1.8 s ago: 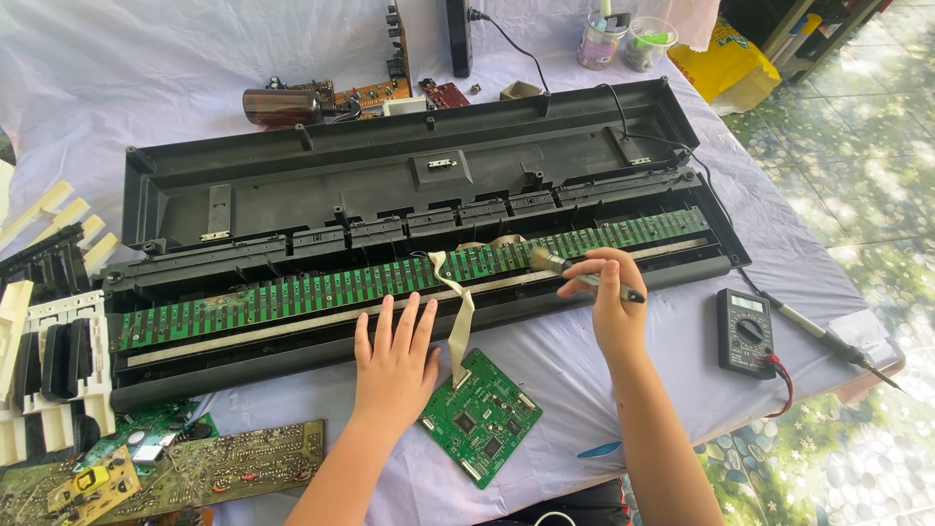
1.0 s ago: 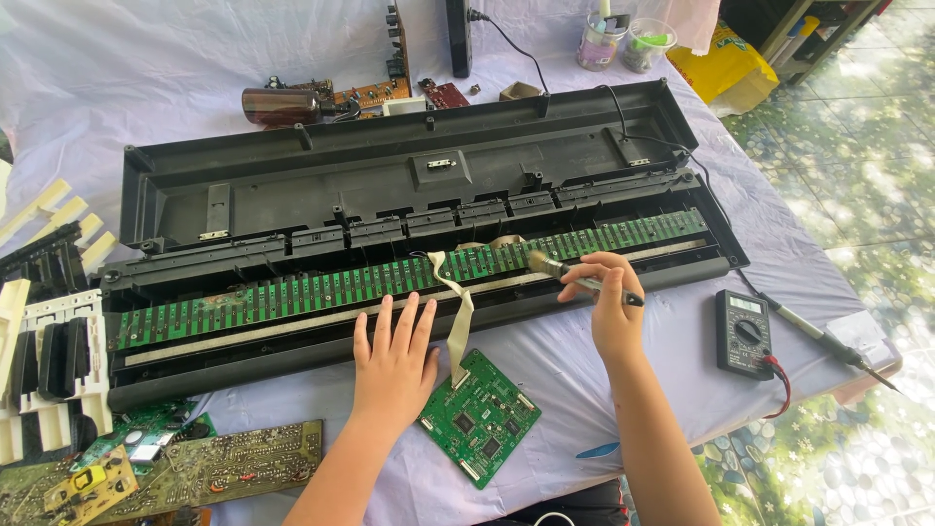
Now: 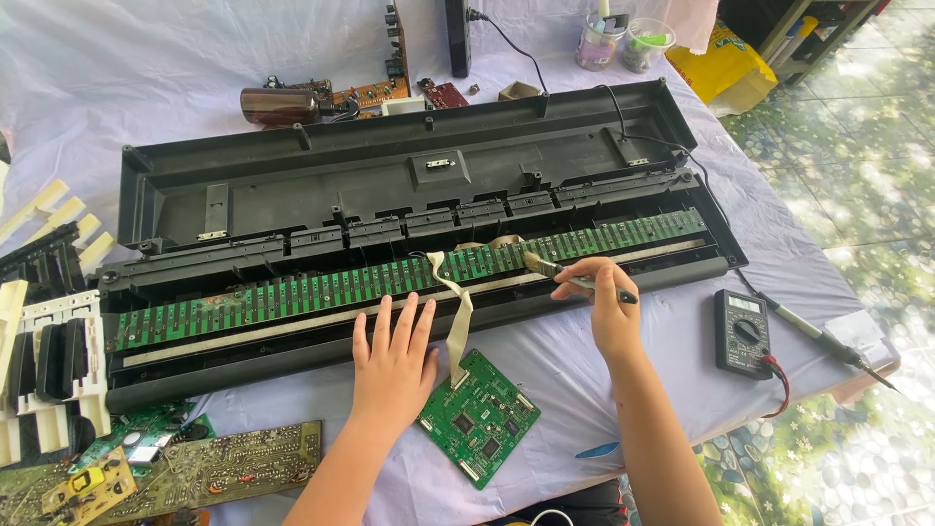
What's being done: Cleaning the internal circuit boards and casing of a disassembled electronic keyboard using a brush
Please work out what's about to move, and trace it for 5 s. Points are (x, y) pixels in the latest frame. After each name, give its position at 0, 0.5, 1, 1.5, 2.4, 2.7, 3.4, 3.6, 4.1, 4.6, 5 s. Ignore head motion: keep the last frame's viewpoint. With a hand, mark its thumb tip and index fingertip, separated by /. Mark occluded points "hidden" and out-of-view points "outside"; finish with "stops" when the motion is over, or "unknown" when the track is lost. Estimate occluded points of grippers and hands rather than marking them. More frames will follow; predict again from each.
small paintbrush with dark handle: (580, 279) (577, 278) (581, 273) (582, 273) (578, 279) (578, 275) (578, 283) (577, 281) (574, 281) (575, 278) (622, 266)
right hand: (613, 264)/(573, 272) (600, 265)/(565, 275) (602, 263)/(566, 276) (600, 263)/(565, 268) (594, 268)/(560, 282) (596, 266)/(560, 280) (601, 266)/(563, 280) (603, 265)/(564, 279) (595, 268)/(559, 283) (593, 265)/(558, 279) (631, 250)/(600, 261)

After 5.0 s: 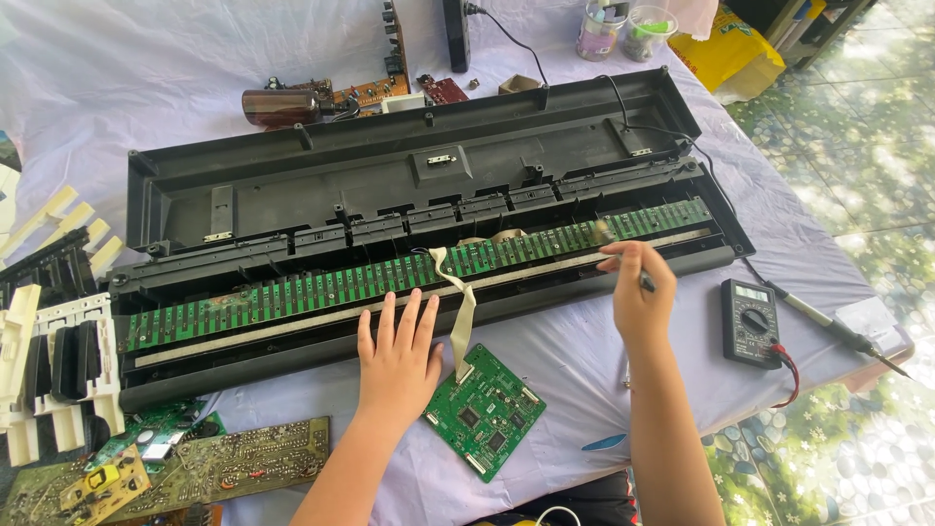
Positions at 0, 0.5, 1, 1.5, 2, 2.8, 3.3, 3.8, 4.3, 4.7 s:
small paintbrush with dark handle: (625, 257) (645, 257) (629, 256) (616, 259) (610, 263) (602, 266) (603, 265) (610, 259) (598, 272) (597, 271)
right hand: (634, 241)/(603, 253) (672, 241)/(634, 250) (648, 242)/(613, 248) (627, 246)/(599, 250) (629, 248)/(597, 258) (624, 250)/(589, 263) (628, 251)/(593, 263) (623, 248)/(595, 260) (627, 254)/(594, 266) (623, 254)/(587, 268)

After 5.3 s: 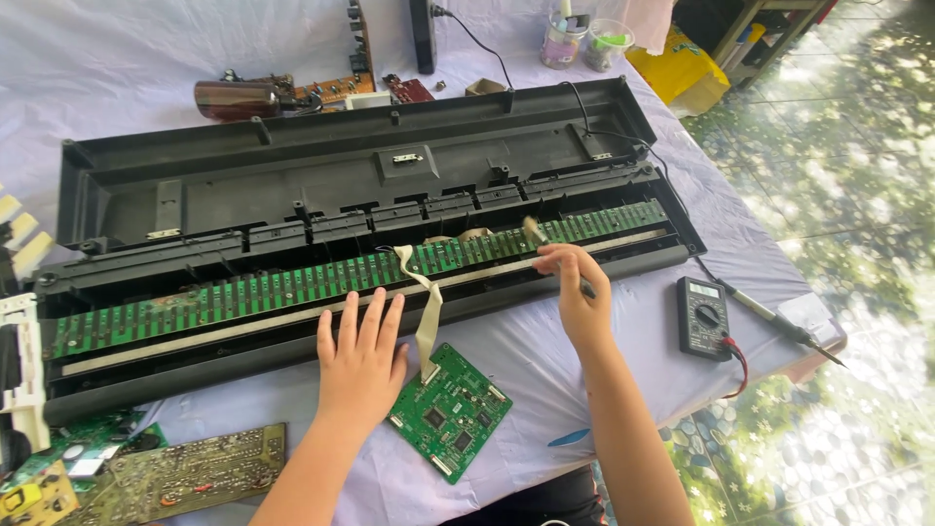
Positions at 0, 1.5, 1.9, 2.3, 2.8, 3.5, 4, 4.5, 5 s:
small paintbrush with dark handle: (560, 259) (575, 261) (563, 274) (575, 266) (587, 271) (566, 272) (556, 266) (569, 260) (580, 265)
right hand: (572, 250)/(542, 263) (578, 251)/(555, 266) (577, 263)/(547, 274) (587, 255)/(558, 266) (601, 252)/(578, 272) (577, 259)/(550, 272) (559, 261)/(538, 273) (562, 257)/(545, 266) (596, 252)/(568, 264)

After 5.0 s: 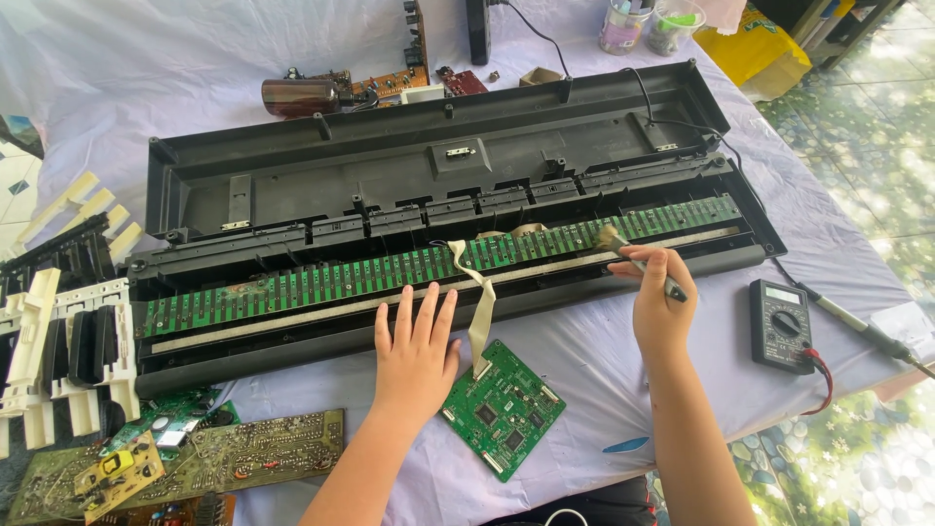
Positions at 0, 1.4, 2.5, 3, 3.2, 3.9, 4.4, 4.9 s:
small paintbrush with dark handle: (643, 264) (595, 272) (627, 237) (403, 290) (426, 267) (647, 264) (546, 121) (524, 137)
right hand: (661, 251)/(629, 263) (606, 266)/(582, 267) (640, 218)/(605, 234) (396, 284)/(375, 297) (415, 261)/(404, 263) (661, 229)/(630, 239) (537, 108)/(529, 121) (528, 127)/(520, 130)

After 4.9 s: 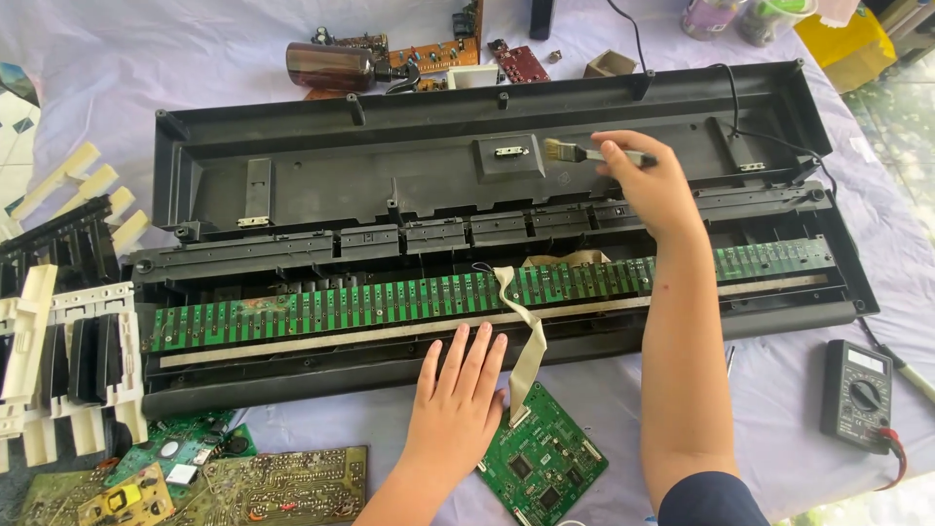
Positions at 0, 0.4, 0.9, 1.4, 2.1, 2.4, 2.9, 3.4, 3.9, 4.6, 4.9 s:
small paintbrush with dark handle: (599, 155) (623, 141) (631, 137) (636, 144) (589, 159) (640, 146) (628, 146) (615, 152) (707, 161) (736, 148) (707, 146)
right hand: (606, 145)/(594, 144) (619, 144)/(612, 137) (626, 146)/(630, 134) (632, 143)/(633, 147) (613, 135)/(594, 153) (647, 132)/(637, 144) (637, 133)/(626, 147) (642, 129)/(623, 146) (734, 127)/(710, 156) (738, 133)/(733, 143) (721, 135)/(700, 148)

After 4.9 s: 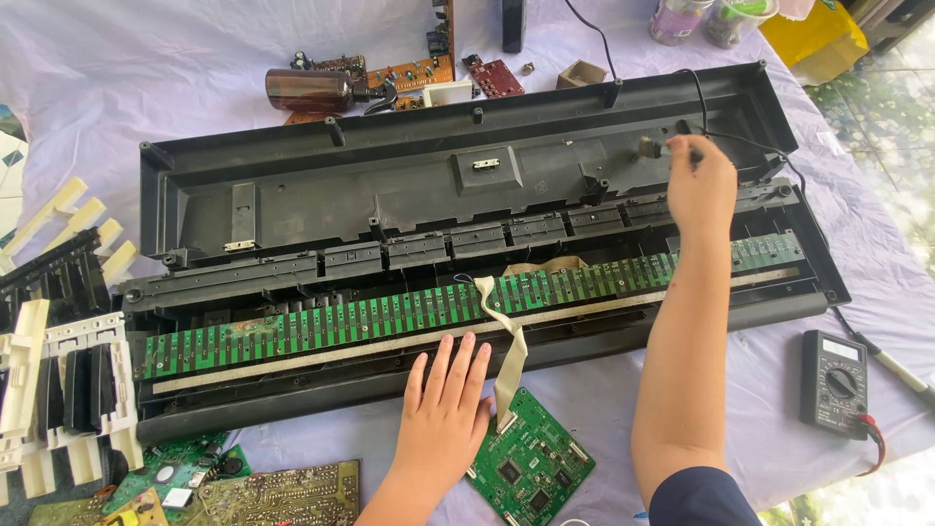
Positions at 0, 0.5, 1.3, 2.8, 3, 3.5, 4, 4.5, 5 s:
small paintbrush with dark handle: (671, 150) (646, 163) (652, 177) (656, 166) (662, 166) (731, 150) (758, 151) (653, 169) (674, 147)
right hand: (682, 140)/(665, 152) (673, 136)/(647, 160) (584, 156)/(605, 174) (591, 163)/(593, 174) (604, 168)/(618, 187) (680, 162)/(663, 180) (699, 168)/(689, 169) (621, 169)/(601, 181) (634, 150)/(608, 177)

